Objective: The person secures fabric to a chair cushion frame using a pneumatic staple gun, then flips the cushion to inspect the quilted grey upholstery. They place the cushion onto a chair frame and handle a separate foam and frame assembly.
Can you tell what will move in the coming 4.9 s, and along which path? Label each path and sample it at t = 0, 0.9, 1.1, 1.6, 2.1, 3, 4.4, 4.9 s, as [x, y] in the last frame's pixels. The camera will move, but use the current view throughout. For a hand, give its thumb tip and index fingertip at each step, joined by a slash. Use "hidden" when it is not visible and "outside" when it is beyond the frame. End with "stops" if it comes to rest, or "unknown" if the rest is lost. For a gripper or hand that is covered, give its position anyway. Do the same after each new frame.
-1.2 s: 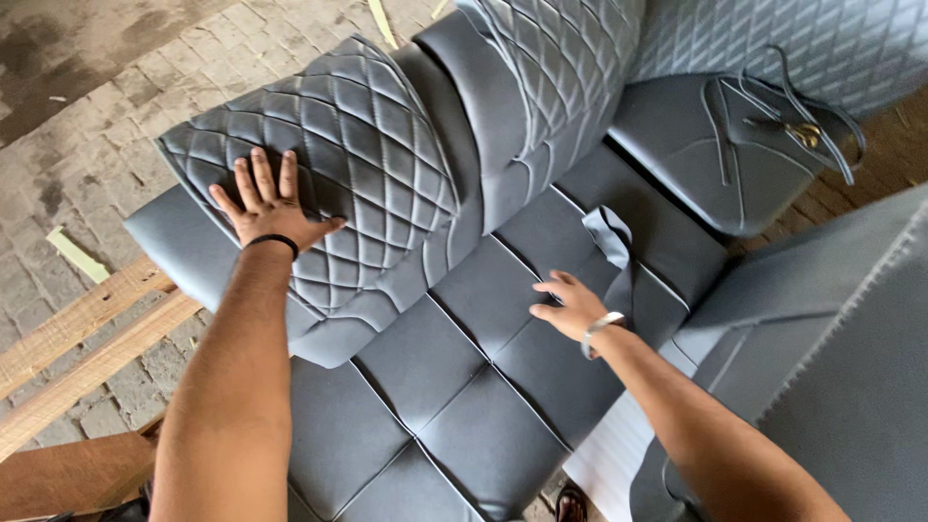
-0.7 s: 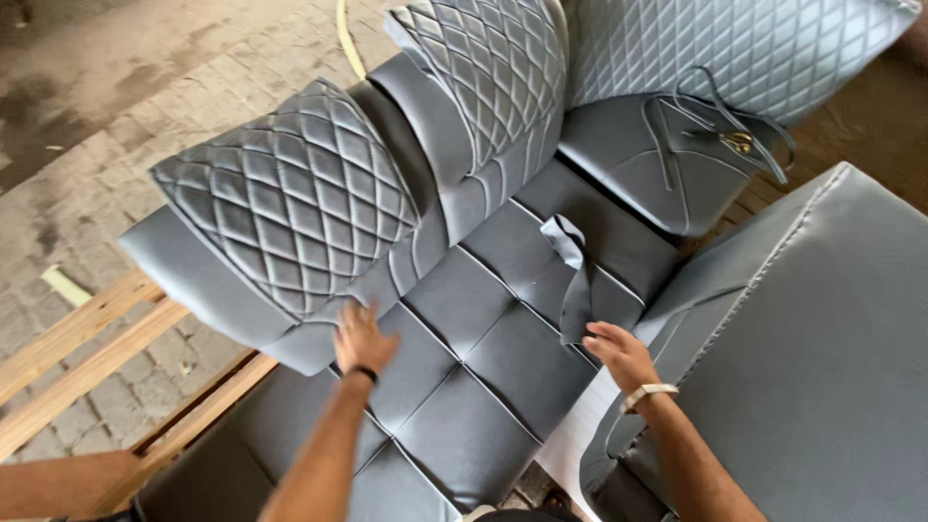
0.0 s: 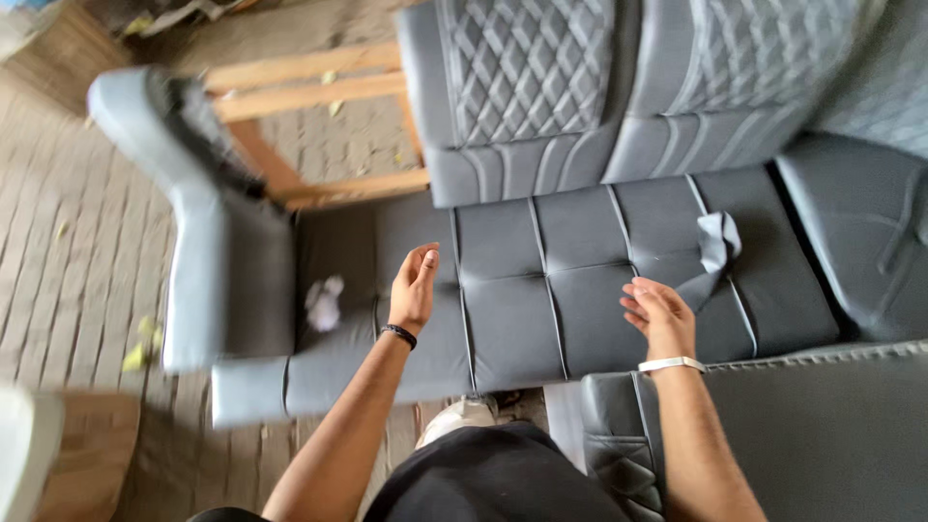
left hand: [434, 253]/[439, 249] outside outside outside outside outside outside outside
right hand: [640, 292]/[636, 284] outside outside outside outside outside outside outside

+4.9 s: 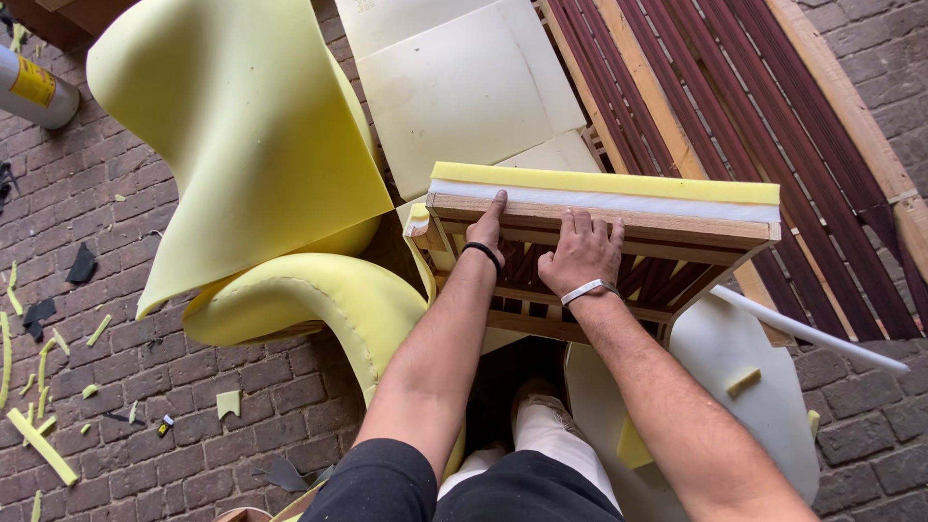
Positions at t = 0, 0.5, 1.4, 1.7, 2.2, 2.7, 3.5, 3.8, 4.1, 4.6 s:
wooden webbed frame with yellow foam padding: [592, 244] [585, 250] [502, 219] [165, 467] outside outside outside outside outside outside
left hand: [502, 191]/[499, 209] [503, 195]/[496, 214] [331, 306]/[335, 269] outside outside outside outside outside outside outside
right hand: [552, 256]/[573, 211] [564, 262]/[573, 263] [531, 328]/[509, 253] outside outside outside outside outside outside outside

